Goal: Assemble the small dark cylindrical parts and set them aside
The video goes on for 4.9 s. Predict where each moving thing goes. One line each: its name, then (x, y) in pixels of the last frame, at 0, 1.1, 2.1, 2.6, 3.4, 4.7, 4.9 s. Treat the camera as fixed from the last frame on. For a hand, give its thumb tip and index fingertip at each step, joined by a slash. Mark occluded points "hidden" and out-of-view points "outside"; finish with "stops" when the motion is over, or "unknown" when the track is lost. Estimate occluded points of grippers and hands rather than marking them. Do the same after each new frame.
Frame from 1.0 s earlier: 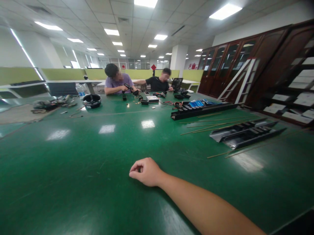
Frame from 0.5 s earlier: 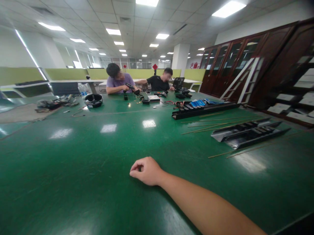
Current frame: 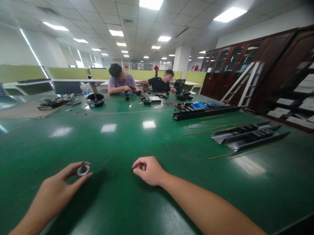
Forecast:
silver cylindrical part with dark shaft: (83, 170) (124, 164) (127, 164) (130, 167) stops
left hand: (97, 174)/(94, 163) (125, 171)/(126, 162) (128, 169)/(127, 164) (130, 171)/(129, 164) stops
right hand: (135, 172)/(133, 170) (137, 173)/(133, 162) (137, 173)/(133, 163) (134, 174)/(132, 162) (133, 171)/(131, 167) stops

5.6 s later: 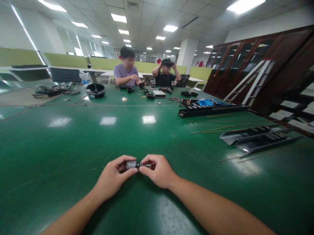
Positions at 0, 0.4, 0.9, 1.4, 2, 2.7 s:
right hand: (140, 169)/(141, 168) (140, 168)/(141, 168) (141, 167)/(142, 167) (141, 166)/(142, 166) (142, 165)/(143, 165) (143, 163)/(145, 163)

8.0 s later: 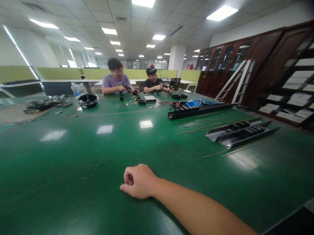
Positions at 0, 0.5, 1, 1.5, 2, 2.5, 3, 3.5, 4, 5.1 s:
silver cylindrical part with dark shaft: hidden (73, 179) (121, 173) (123, 174) (124, 174) (108, 162) (111, 168) (114, 178) (121, 171) (124, 175)
right hand: (121, 190)/(127, 184) (131, 177)/(137, 176) (135, 179)/(129, 170) (128, 181)/(126, 174) (127, 181)/(125, 174) (127, 182)/(125, 173) (126, 182)/(125, 175) (126, 180)/(125, 175) (128, 176)/(126, 166) (125, 179)/(124, 176)

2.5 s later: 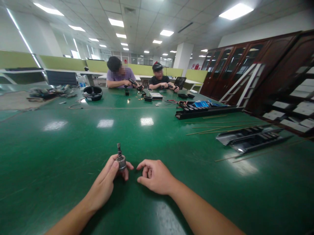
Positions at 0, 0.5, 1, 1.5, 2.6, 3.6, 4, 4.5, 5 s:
silver cylindrical part with dark shaft: (121, 159) (124, 166) (127, 177) (134, 170) (137, 174) (136, 174) (136, 173) (135, 172) (134, 171)
left hand: (117, 161)/(126, 161) (128, 169)/(125, 161) (131, 179)/(129, 170) (132, 176)/(133, 165) (134, 181)/(137, 170) (134, 179)/(136, 169) (133, 178)/(135, 168) (132, 177)/(134, 167) (132, 177)/(133, 166)
right hand: (139, 181)/(137, 172) (139, 181)/(137, 173) (139, 180)/(137, 174) (142, 176)/(139, 164) (139, 179)/(138, 175) (139, 177)/(139, 175) (139, 176)/(139, 175) (139, 176)/(139, 173) (140, 175)/(140, 172)

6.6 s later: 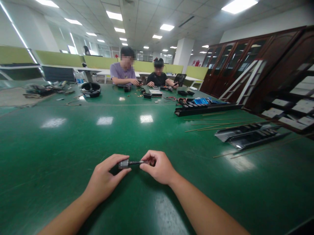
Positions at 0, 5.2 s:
left hand: (129, 168)/(129, 159) (92, 152)/(89, 144)
right hand: (141, 166)/(142, 164) (133, 181)/(135, 175)

